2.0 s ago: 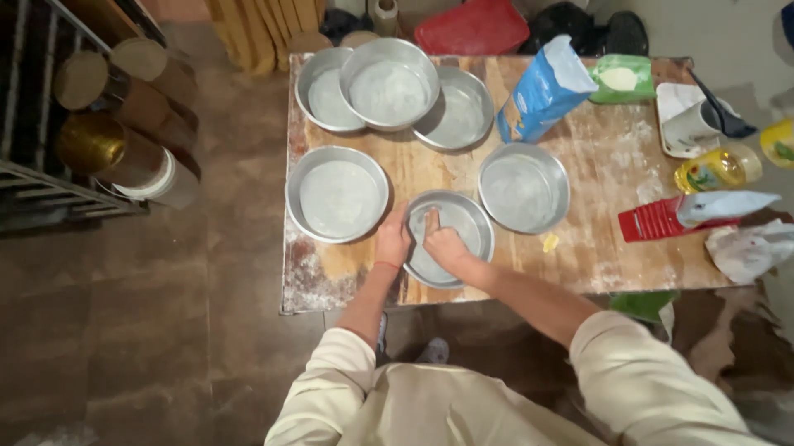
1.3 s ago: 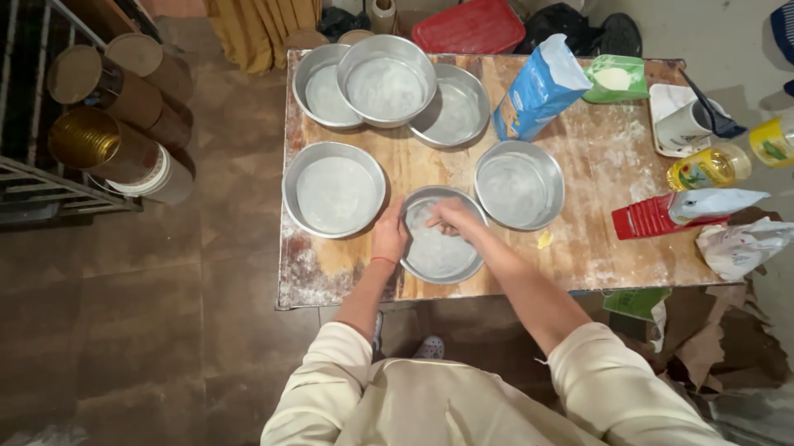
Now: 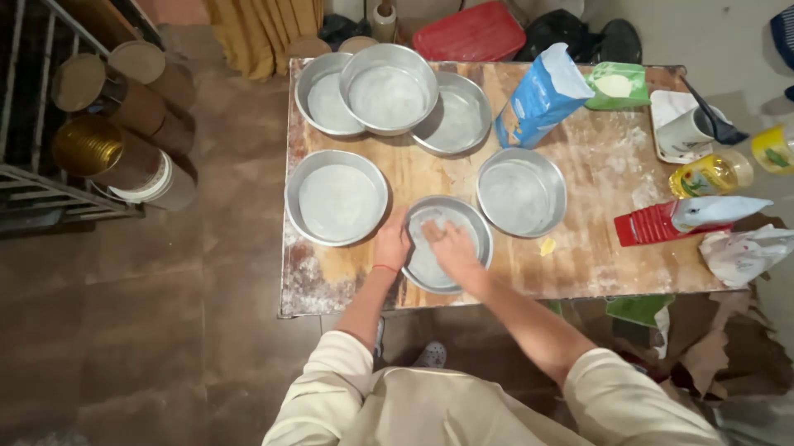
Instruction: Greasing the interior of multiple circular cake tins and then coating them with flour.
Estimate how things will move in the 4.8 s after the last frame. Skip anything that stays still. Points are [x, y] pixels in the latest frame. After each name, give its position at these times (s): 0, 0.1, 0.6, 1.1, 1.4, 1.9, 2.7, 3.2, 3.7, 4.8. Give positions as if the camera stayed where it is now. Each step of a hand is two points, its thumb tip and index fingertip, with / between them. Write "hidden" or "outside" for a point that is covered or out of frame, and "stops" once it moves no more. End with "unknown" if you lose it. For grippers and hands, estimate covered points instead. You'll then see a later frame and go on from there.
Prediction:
left hand: [401, 223]/[404, 204] [402, 225]/[407, 206] [402, 223]/[405, 203] [401, 224]/[404, 204] [399, 224]/[402, 203] [400, 221]/[403, 202] [402, 238]/[386, 220] [398, 234]/[397, 216] stops
right hand: [439, 240]/[427, 219] [438, 236]/[429, 215] [434, 221]/[427, 216] [422, 256]/[413, 241] [457, 231]/[450, 209] [431, 261]/[413, 237] [457, 237]/[448, 212] [424, 241]/[410, 213] [431, 247]/[407, 228] [451, 276]/[424, 279]

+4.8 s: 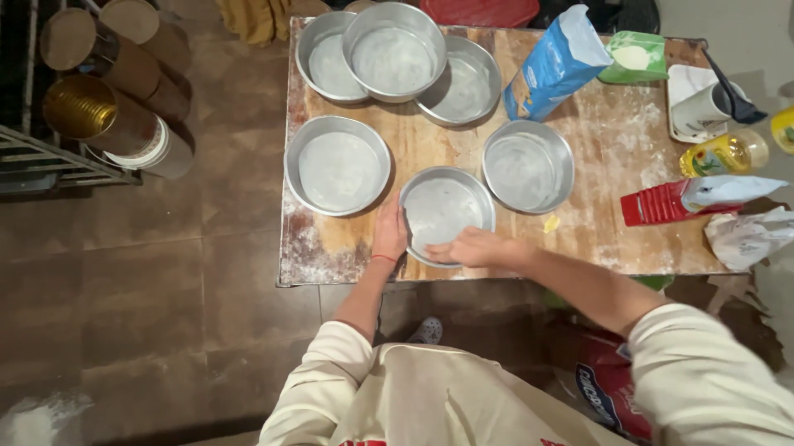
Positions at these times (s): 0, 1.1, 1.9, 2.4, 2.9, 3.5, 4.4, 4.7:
round aluminium cake tin: [447, 217] [448, 216] [463, 200] stops
left hand: [400, 208]/[400, 190] [401, 207]/[398, 188] [507, 197]/[495, 143] [509, 196]/[490, 162] [508, 196]/[491, 160] [507, 195]/[493, 151] [504, 195]/[492, 155] [504, 195]/[495, 146]
right hand: [454, 253]/[425, 256] [435, 254]/[431, 260] [547, 168]/[544, 163] [532, 193]/[533, 192] [560, 197]/[551, 196] [525, 179]/[517, 153] [513, 183]/[493, 164] [557, 169]/[541, 157]

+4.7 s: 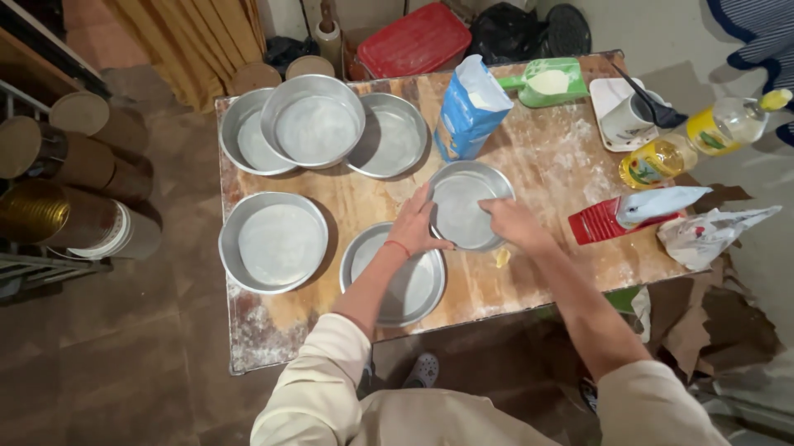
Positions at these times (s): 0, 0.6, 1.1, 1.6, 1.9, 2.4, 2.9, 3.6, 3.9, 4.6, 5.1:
deep round aluminium cake tin: [313, 121] [313, 121] [313, 121] [313, 121] [330, 125] [367, 147] [379, 183] [382, 208] [388, 219] [391, 218] [386, 204]
left hand: [450, 249]/[432, 202] [399, 193]/[384, 169] [404, 209]/[391, 171] [376, 178]/[365, 176] [340, 162]/[344, 165] [337, 175]/[326, 163] [347, 194]/[334, 182] [354, 216]/[332, 201] [370, 220]/[340, 202] [363, 221]/[340, 205] [346, 216]/[327, 200]
right hand: [496, 214]/[480, 203] [468, 192]/[450, 169] [412, 143]/[405, 142] [411, 118]/[390, 109] [393, 128]/[366, 110] [400, 188]/[387, 162] [419, 236]/[391, 214] [408, 261]/[383, 240] [445, 222]/[420, 194] [447, 245]/[413, 222] [405, 292]/[378, 244]

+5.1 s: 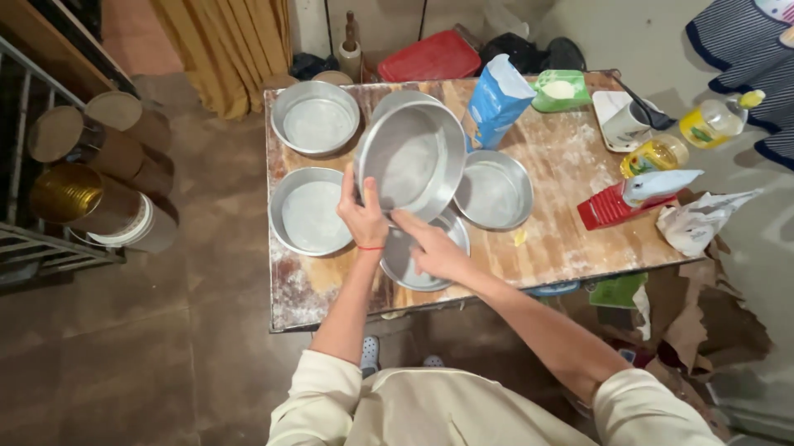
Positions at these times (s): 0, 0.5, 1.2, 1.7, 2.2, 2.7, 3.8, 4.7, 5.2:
deep round aluminium cake tin: [412, 162] [412, 162] [425, 169] [438, 182] [432, 194] [429, 189] [429, 191] [426, 180] [299, 146]
left hand: [370, 177]/[352, 164] [373, 179]/[352, 158] [380, 185]/[367, 159] [389, 182]/[387, 159] [391, 186]/[387, 162] [380, 184]/[380, 162] [385, 187]/[382, 160] [385, 182]/[379, 153] [256, 184]/[257, 176]
right hand: [418, 257]/[396, 211] [467, 201]/[450, 158] [429, 180]/[433, 139] [413, 219]/[391, 192] [459, 205]/[445, 180] [451, 214]/[429, 182] [432, 248]/[395, 230] [409, 259]/[397, 218] [515, 229]/[507, 201]

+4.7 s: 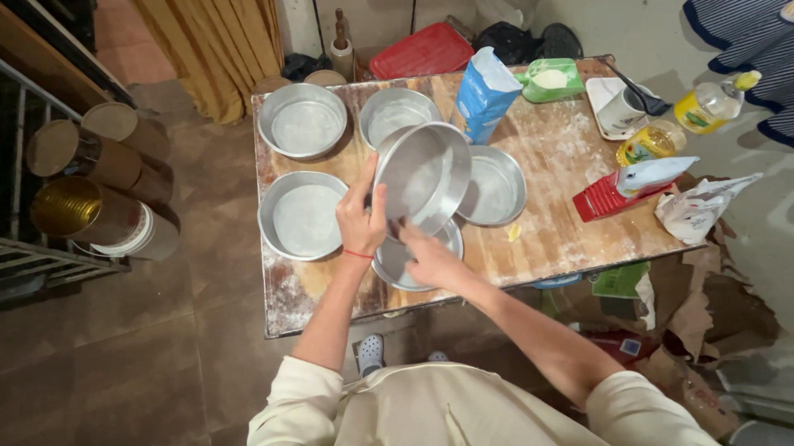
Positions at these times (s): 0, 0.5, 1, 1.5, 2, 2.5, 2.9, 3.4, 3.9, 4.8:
deep round aluminium cake tin: [423, 180] [296, 152] [494, 233] [633, 388] [684, 383] [746, 345] outside [783, 264] [769, 254] [766, 291]
left hand: [381, 184]/[373, 155] [255, 191]/[255, 183] [435, 215]/[443, 222] [606, 332]/[602, 334] [660, 335]/[654, 341] [721, 309]/[712, 310] [772, 272]/[758, 256] [753, 266]/[739, 255] [757, 259]/[733, 247] [734, 271]/[715, 267]
right hand: [410, 260]/[395, 219] [514, 226]/[506, 198] [581, 308]/[570, 290] outside outside outside [669, 338]/[669, 333] [697, 292]/[684, 282] [689, 309]/[677, 305] outside

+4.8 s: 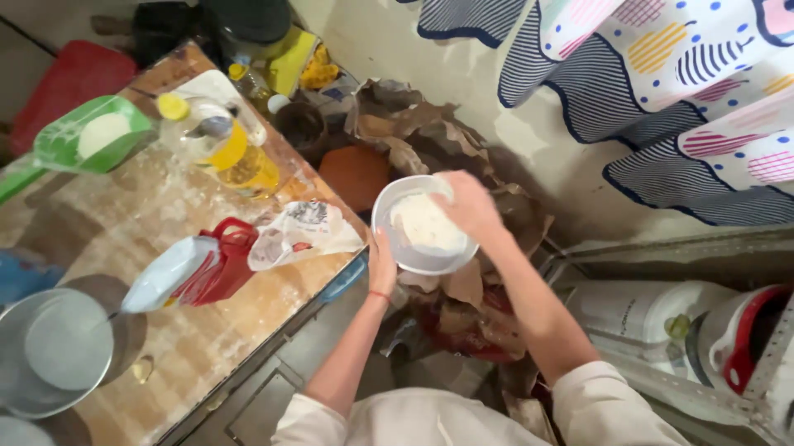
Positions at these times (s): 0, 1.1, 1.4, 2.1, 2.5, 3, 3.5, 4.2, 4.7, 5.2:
deep round aluminium cake tin: [424, 224] [428, 227] [403, 214] outside outside outside outside outside outside outside
left hand: [377, 230]/[379, 222] [361, 252]/[392, 231] [326, 256]/[355, 228] outside outside outside outside outside outside outside
right hand: [434, 196]/[440, 178] [498, 176]/[464, 162] [462, 142]/[441, 120] [19, 334]/[11, 294] outside outside outside outside outside outside

